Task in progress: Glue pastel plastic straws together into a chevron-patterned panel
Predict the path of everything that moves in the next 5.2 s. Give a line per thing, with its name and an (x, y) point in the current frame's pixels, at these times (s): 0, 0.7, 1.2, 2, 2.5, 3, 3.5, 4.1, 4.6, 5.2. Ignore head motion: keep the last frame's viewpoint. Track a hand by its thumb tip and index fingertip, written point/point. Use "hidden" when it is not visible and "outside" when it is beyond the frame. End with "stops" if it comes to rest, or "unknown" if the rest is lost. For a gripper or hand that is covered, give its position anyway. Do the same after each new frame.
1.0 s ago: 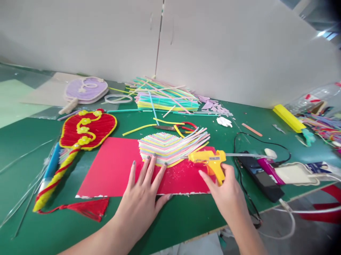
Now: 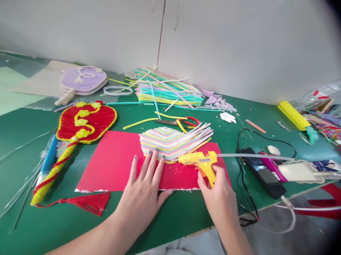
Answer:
yellow hot glue gun: (201, 160) (202, 161) (206, 160) (210, 160) (214, 160) (215, 159) (216, 158) (237, 148) (230, 136) (229, 138)
right hand: (201, 173)/(210, 168) (203, 174)/(209, 169) (206, 175)/(213, 170) (211, 174)/(217, 170) (214, 173)/(219, 170) (215, 173)/(220, 171) (217, 172)/(221, 170) (228, 157)/(241, 157) (225, 139)/(237, 141) (193, 148)/(190, 150)

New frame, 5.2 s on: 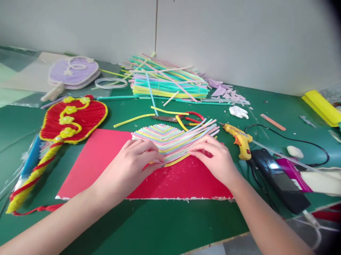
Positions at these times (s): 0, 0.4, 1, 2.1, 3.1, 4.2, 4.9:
right hand: (192, 151)/(190, 152) (188, 156)/(187, 157) (184, 157)/(181, 160) (196, 149)/(195, 148) stops

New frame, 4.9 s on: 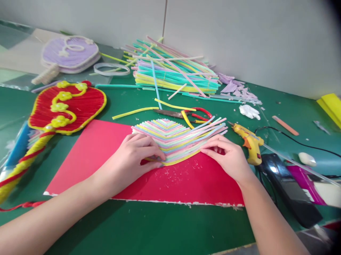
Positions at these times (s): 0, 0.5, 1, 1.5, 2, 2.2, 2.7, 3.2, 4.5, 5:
yellow hot glue gun: (250, 140) (250, 140) (250, 140) (247, 137) (252, 135) (273, 129) (265, 127) (273, 125) (269, 123) (227, 112)
pastel chevron straw panel: (173, 140) (174, 140) (174, 143) (172, 140) (171, 142) (172, 143) (173, 143) (175, 147) (152, 141) (150, 137)
loose yellow straw: (135, 111) (135, 111) (135, 111) (133, 95) stops
left hand: (162, 161)/(164, 161) (162, 159)/(164, 160) (159, 152)/(162, 153) (139, 128)/(139, 123) (143, 134)/(140, 128) (144, 136)/(139, 130) (141, 138)/(139, 134) (146, 142)/(151, 113) (160, 121)/(165, 123) (165, 110)/(161, 117)
right hand: (203, 150)/(202, 150) (203, 149)/(202, 150) (238, 133)/(232, 136) (255, 143)/(257, 145) (256, 143)/(256, 145) (273, 141)/(271, 141) (264, 139)/(264, 137) (275, 138)/(269, 136) (247, 134)/(266, 133) (213, 126)/(228, 120)

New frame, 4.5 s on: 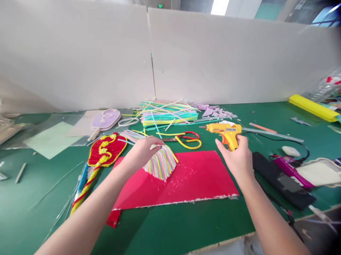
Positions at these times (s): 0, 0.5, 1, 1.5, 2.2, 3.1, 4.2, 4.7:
yellow hot glue gun: (226, 132) (200, 131) (200, 132) (200, 131) (202, 130) (208, 130) (214, 140) (208, 137)
pastel chevron straw panel: (159, 159) (157, 158) (158, 158) (158, 160) (157, 163) (172, 157) (171, 143) (166, 148)
left hand: (161, 145)/(164, 146) (164, 139)/(162, 143) (164, 144)/(162, 142) (163, 143)/(166, 142) (165, 151)/(165, 148) (168, 146)/(168, 146) (165, 154)/(158, 167) (164, 146)/(164, 143)
right hand: (216, 141)/(230, 138) (194, 142)/(204, 135) (196, 141)/(204, 137) (197, 141)/(204, 138) (197, 140)/(204, 138) (202, 136)/(206, 141) (193, 149)/(201, 149) (188, 151)/(196, 151)

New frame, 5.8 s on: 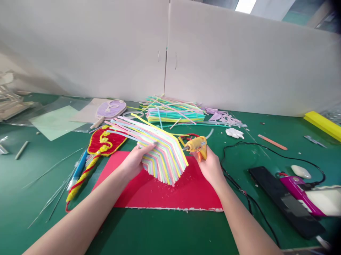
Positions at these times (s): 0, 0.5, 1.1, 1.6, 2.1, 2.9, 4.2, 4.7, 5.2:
yellow hot glue gun: (197, 145) (196, 154) (197, 154) (203, 155) (207, 147) (200, 142) stops
pastel chevron straw panel: (161, 153) (164, 159) (164, 160) (164, 165) (162, 159) (157, 150) (158, 149) (156, 147) (152, 145)
left hand: (158, 144)/(158, 142) (157, 148)/(163, 148) (161, 152)/(162, 149) (159, 151)/(162, 149) (155, 147)/(157, 146) (152, 144)/(153, 142) (152, 144)/(153, 141) (150, 143)/(151, 141) (146, 140)/(146, 136)
right hand: (193, 152)/(195, 149) (186, 163)/(189, 159) (185, 161)/(190, 156) (186, 162)/(191, 158) (191, 155)/(197, 153) (195, 153)/(198, 148) stops

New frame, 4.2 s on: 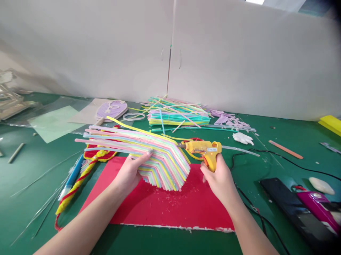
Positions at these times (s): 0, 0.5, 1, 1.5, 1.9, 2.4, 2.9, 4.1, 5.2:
pastel chevron straw panel: (159, 157) (157, 155) (153, 152) (152, 151) (150, 150) (152, 151) (150, 150) (145, 147) (160, 185)
left hand: (153, 152)/(154, 148) (150, 150)/(152, 147) (146, 147)/(146, 142) (145, 145)/(145, 143) (143, 144)/(143, 141) (145, 145)/(146, 142) (144, 145)/(144, 141) (139, 142)/(141, 137) (144, 167)/(143, 163)
right hand: (201, 164)/(204, 158) (201, 165)/(205, 158) (201, 166)/(205, 158) (200, 165)/(204, 158) (201, 165)/(204, 158) (202, 165)/(205, 158) (201, 165)/(204, 156) (201, 164)/(205, 159) (190, 170)/(189, 172)

